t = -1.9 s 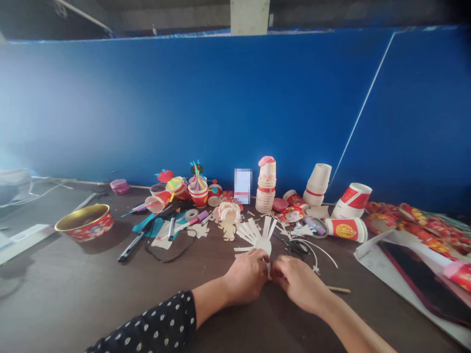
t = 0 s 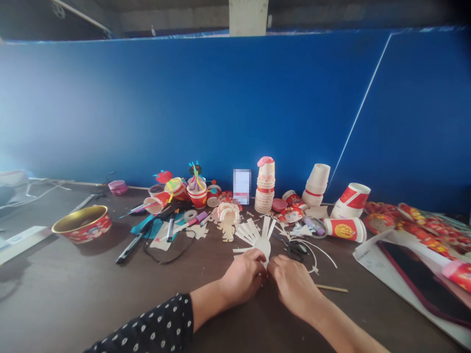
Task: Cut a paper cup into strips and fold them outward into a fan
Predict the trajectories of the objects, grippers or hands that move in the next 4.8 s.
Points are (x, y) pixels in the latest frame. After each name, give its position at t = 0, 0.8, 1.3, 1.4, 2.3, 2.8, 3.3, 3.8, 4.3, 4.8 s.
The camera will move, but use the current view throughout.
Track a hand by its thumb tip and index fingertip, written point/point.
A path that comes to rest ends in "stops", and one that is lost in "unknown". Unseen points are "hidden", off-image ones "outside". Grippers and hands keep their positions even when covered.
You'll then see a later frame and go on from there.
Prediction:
thin wooden stick: (326, 287) (325, 285) (325, 284) (324, 285) (325, 282) (323, 282) (324, 282) (323, 280) (320, 277) (320, 277)
right hand: (278, 272)/(270, 277) (275, 279)/(274, 288) (275, 279)/(274, 286) (274, 278)/(274, 285) (282, 275)/(271, 280) (280, 280)/(274, 287) (280, 278)/(275, 286) (279, 273)/(274, 283) (273, 270)/(274, 280) (273, 270)/(272, 278)

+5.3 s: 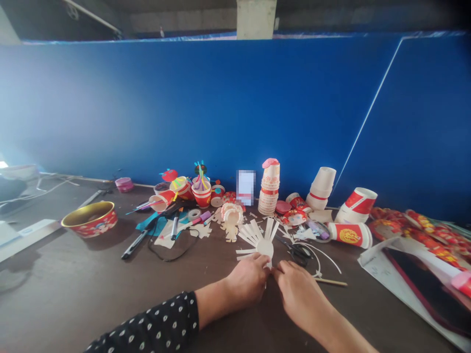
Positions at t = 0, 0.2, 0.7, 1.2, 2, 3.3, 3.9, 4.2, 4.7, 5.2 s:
left hand: (265, 280)/(269, 279) (266, 279)/(267, 279) (263, 278)/(268, 275) (265, 278)/(268, 276) (264, 275)/(268, 274) (269, 266)/(264, 269) (269, 268)/(264, 273) (269, 267)/(263, 274) (268, 265)/(263, 272) (261, 270)/(264, 274)
right hand: (283, 277)/(272, 278) (280, 275)/(275, 281) (277, 270)/(275, 277) (280, 270)/(273, 273) (280, 271)/(273, 272) (277, 262)/(273, 270) (275, 261)/(276, 272) (276, 261)/(277, 273) (277, 267)/(275, 280) (278, 266)/(274, 275)

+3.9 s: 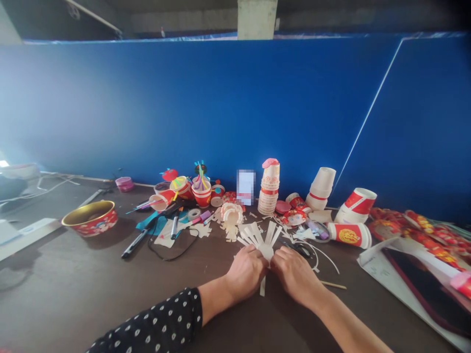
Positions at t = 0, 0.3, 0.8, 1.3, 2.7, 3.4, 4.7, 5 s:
thin wooden stick: (327, 283) (326, 280) (325, 278) (325, 276) (324, 276) (327, 278) (323, 277) (321, 276)

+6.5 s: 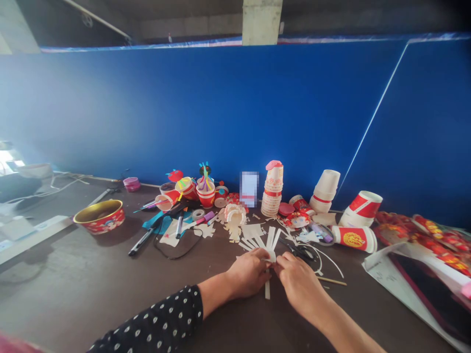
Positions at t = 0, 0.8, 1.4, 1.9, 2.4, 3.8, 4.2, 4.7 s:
thin wooden stick: (325, 279) (328, 281) (337, 283) (335, 281) (326, 283) (326, 282) (325, 281) (323, 285)
left hand: (270, 274)/(271, 275) (273, 269)/(272, 271) (273, 267)/(269, 273) (271, 265)/(271, 272) (264, 263)/(277, 261) (270, 288)/(262, 286) (270, 285)/(264, 285) (266, 278)/(264, 284)
right hand: (279, 269)/(276, 276) (280, 265)/(275, 271) (291, 266)/(287, 273) (288, 269)/(284, 277) (280, 273)/(276, 281) (280, 280)/(278, 290) (278, 281)/(274, 289) (275, 280)/(271, 289)

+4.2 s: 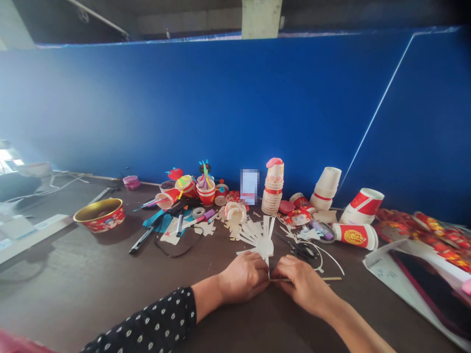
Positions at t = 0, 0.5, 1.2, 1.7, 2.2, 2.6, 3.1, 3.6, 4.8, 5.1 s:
thin wooden stick: (326, 278) (324, 283) (327, 288) (330, 291) (325, 287) (324, 286) (323, 283) (321, 282) stops
left hand: (271, 282)/(265, 282) (267, 276)/(265, 281) (269, 281)/(267, 283) (265, 277)/(265, 282) (265, 276)/(266, 281) (262, 277)/(266, 279) (263, 276)/(266, 280) (264, 273)/(265, 281) stops
right hand: (279, 278)/(275, 286) (276, 277)/(272, 286) (275, 275)/(271, 281) (276, 276)/(275, 286) (278, 271)/(273, 279) (280, 275)/(275, 286) (279, 275)/(272, 284) (280, 274)/(272, 278) (284, 288)/(273, 287) (282, 282)/(272, 284)

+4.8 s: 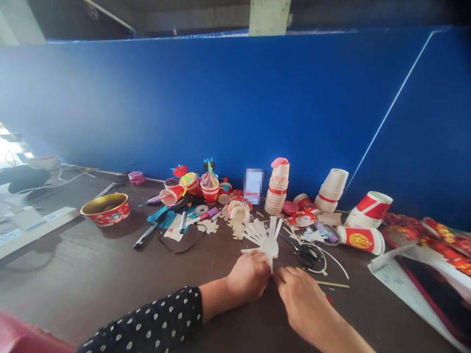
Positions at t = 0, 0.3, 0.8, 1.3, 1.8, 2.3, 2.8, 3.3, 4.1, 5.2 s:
thin wooden stick: (324, 283) (324, 283) (323, 281) (321, 279) (321, 277) (321, 278) (321, 277) (320, 276) (318, 273) (317, 270)
left hand: (268, 273)/(268, 280) (268, 274)/(267, 281) (267, 273)/(266, 280) (263, 270)/(267, 275) (266, 273)/(266, 278) (270, 267)/(267, 276) (266, 271)/(269, 270) stops
right hand: (288, 289)/(275, 288) (285, 284)/(274, 285) (285, 281)/(275, 284) (283, 279)/(275, 281) (282, 277)/(272, 272) (290, 281)/(274, 273) (285, 279)/(274, 276) (283, 277)/(274, 276) (284, 275)/(271, 266) (282, 274)/(272, 270)

